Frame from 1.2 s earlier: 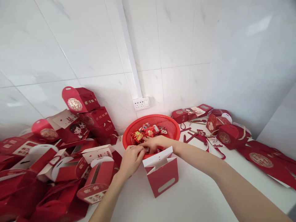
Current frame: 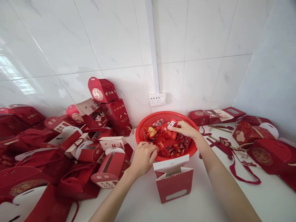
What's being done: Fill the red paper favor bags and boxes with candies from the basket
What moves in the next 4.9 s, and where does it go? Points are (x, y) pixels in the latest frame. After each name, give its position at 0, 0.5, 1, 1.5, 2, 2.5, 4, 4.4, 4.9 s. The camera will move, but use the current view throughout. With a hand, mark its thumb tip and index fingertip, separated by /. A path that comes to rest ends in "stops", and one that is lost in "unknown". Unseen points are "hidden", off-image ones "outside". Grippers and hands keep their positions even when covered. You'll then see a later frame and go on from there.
red and yellow candy packet with cartoon figure: (173, 128) (176, 126) (180, 124) (175, 119) (183, 123) (181, 125) (184, 124) stops
left hand: (155, 149)/(157, 157) (155, 149)/(157, 156) (180, 131)/(177, 127) (169, 121)/(167, 125) (177, 155)/(179, 141) (166, 136)/(171, 127) (164, 129)/(169, 125) (175, 146)/(181, 138) (170, 142)/(174, 140)

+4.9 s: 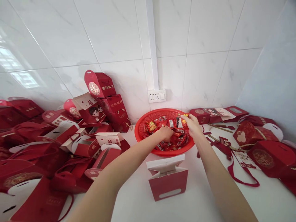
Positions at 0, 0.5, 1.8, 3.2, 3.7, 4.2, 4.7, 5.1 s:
left hand: (167, 140)/(172, 138) (176, 140)/(179, 140) (169, 121)/(170, 123) (175, 142)/(173, 141) (163, 118)/(163, 120) (162, 127)/(160, 121) (164, 128)/(163, 126) (164, 124)/(162, 117)
right hand: (180, 115)/(183, 116) (182, 114)/(186, 115) (182, 115)/(185, 115) (188, 113)/(190, 114) (187, 113)/(190, 115) stops

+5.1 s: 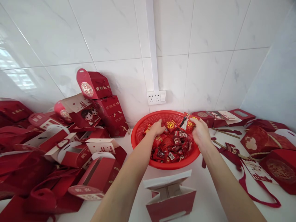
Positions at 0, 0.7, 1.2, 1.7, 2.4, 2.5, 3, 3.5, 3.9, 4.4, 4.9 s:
red snack packet with white edges: hidden hidden hidden hidden hidden hidden hidden hidden hidden (170, 130) (165, 149)
left hand: (164, 128)/(162, 120) (168, 128)/(166, 118) (169, 126)/(170, 127) (164, 119)/(166, 119) (164, 132)/(166, 130) (165, 130)/(167, 126) (178, 142)/(176, 134) (183, 155)/(189, 149) (171, 135)/(171, 134) (171, 128)/(173, 132) (169, 149)/(175, 148)

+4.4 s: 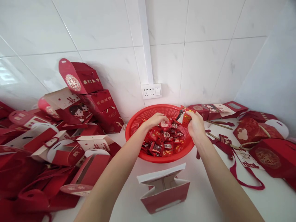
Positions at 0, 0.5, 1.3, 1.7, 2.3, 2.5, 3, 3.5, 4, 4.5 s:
red and yellow candy packet with cartoon figure: (184, 117) (183, 117) (183, 117) (182, 118) (182, 119) (182, 119) (179, 120) (173, 124) (167, 135) (167, 132)
pink candy packet: hidden hidden hidden hidden (155, 128) (153, 134) (154, 123) (150, 118) (150, 116) (149, 122)
red snack packet with white edges: (165, 125) (161, 143) (144, 143) hidden hidden hidden (158, 136) (160, 128) (159, 125) (162, 118)
red gift box with rounded flaps and rope handle: (90, 171) (90, 171) (87, 173) (86, 179) stops
left hand: (166, 122)/(168, 126) (165, 143)/(171, 142) (149, 140)/(150, 139) (149, 149)/(149, 143) (157, 137)/(154, 138) (151, 146)/(150, 142) (163, 128)/(159, 129) (157, 117)/(157, 118) (155, 115)/(155, 119) (150, 114)/(155, 117)
right hand: (184, 111)/(189, 112) (184, 111)/(189, 112) (184, 112)/(187, 112) (183, 112)/(186, 112) (182, 113)/(186, 112) (182, 113)/(186, 113) (178, 113)/(181, 113) (169, 119)/(171, 112) (158, 129)/(158, 127) (162, 122)/(165, 119)

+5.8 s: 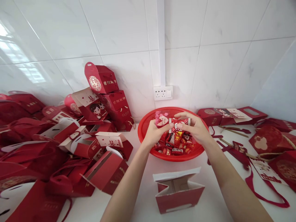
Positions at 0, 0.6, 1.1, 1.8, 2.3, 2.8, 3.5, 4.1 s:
pink candy packet: (161, 120) (162, 119) (169, 123) (173, 119) (171, 116) (181, 113) (186, 115) (186, 118)
red snack packet with white edges: (180, 125) (183, 120) (186, 126) (184, 128) (183, 128) (185, 123) (190, 124) (191, 125)
left hand: (177, 125)/(172, 125) (176, 120)/(173, 123) (170, 116)/(173, 124) (173, 120)/(175, 122) (173, 119)/(174, 118) (156, 122)/(157, 123) (159, 128)/(165, 121) (154, 126)/(157, 128)
right hand: (177, 124)/(176, 118) (181, 115)/(181, 115) (182, 118)/(184, 121) (179, 122)/(180, 121) (179, 124)/(178, 118) (183, 116)/(183, 114) (186, 115)/(187, 113) (188, 114)/(189, 114)

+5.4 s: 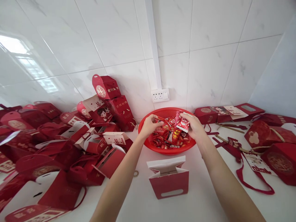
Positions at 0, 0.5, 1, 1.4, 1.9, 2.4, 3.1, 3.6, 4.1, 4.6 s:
red paper favor bag with oval window: (169, 179) (169, 179) (169, 179) (169, 179) (169, 179) (169, 179) (169, 175) (169, 170) (168, 170) (163, 169)
pink candy packet: (178, 118) (167, 130) (166, 132) (168, 132) (171, 131) (177, 131) (181, 149) (169, 150) (163, 148) (154, 162)
red snack packet with white edges: (184, 124) (179, 133) (178, 132) (181, 133) (183, 131) (190, 133) (195, 149) (183, 148) (177, 146) (167, 148)
red candy packet with black character: (160, 121) (153, 120) (155, 126) (152, 122) (155, 120) (164, 131) (162, 153) (156, 154) hidden hidden
left hand: (163, 123)/(159, 120) (160, 120)/(150, 122) (159, 120)/(158, 122) (155, 118)/(156, 117) (150, 115)/(156, 118) (162, 125)/(164, 130) (162, 171)/(156, 177) (163, 169)/(160, 164) (160, 172)/(163, 157) (154, 172)/(156, 158)
right hand: (177, 114)/(181, 114) (166, 125)/(172, 123) (165, 125)/(170, 122) (167, 124)/(171, 121) (170, 122)/(174, 122) (176, 121)/(179, 120) (179, 139)/(182, 142) (166, 142)/(166, 142) (160, 142)/(161, 141) (156, 150)/(149, 151)

